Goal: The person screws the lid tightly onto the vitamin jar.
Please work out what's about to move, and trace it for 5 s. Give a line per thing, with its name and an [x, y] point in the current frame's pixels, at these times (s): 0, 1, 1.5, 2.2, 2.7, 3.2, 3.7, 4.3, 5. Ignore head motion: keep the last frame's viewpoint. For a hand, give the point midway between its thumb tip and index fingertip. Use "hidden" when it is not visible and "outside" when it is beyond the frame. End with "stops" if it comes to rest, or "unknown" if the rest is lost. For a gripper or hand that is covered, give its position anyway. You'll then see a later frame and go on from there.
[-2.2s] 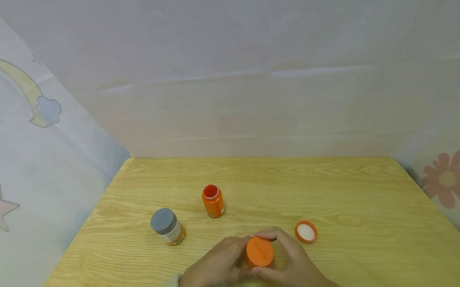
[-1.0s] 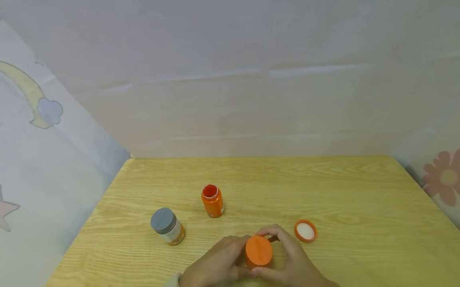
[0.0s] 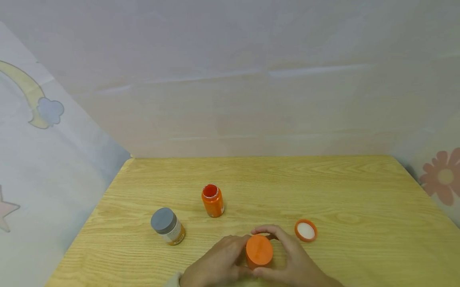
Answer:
orange vitamin jar: [258, 261] [257, 262] [255, 246] [253, 217] [252, 210] stops
orange embossed lid: [259, 250] [258, 251] [255, 233] [253, 205] [252, 197] stops
left hand: [267, 264] [264, 268] [262, 247] [259, 221] [257, 212] [257, 209] [256, 208] [249, 207] [238, 198]
right hand: [259, 252] [262, 250] [279, 239] [297, 226] [304, 226] [307, 229] [307, 231] [306, 232] [303, 229]

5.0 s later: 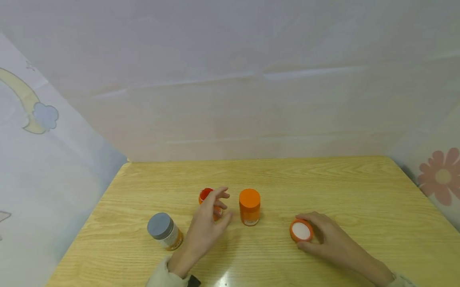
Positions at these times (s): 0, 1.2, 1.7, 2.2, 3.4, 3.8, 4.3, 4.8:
orange jar with foil-edged rim: [209, 202] [209, 202] [210, 204] [212, 209] [236, 238] [241, 245] [245, 251] [249, 253]
orange lid with white liner: [301, 231] [299, 229] [299, 228] [300, 230] [301, 237] [300, 240] stops
left hand: [235, 202] [212, 198] [216, 203] [218, 207] [246, 239] [252, 247] [255, 253] [259, 256]
right hand: [302, 232] [300, 229] [299, 229] [301, 230] [301, 239] [301, 241] [302, 244] [298, 245]

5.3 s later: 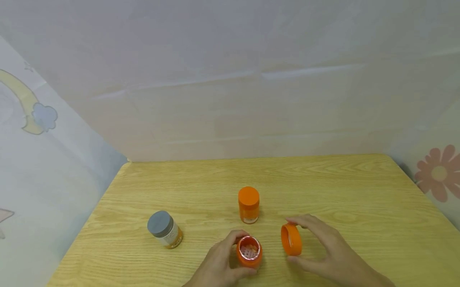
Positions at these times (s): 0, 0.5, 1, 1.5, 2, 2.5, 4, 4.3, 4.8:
orange lid with white liner: [291, 239] [290, 239] [283, 239] [275, 240] [267, 242] [262, 244] [255, 247] stops
right hand: [292, 241] [291, 241] [286, 242] [279, 244] [271, 245] [265, 249] [254, 250] [254, 251] [255, 247]

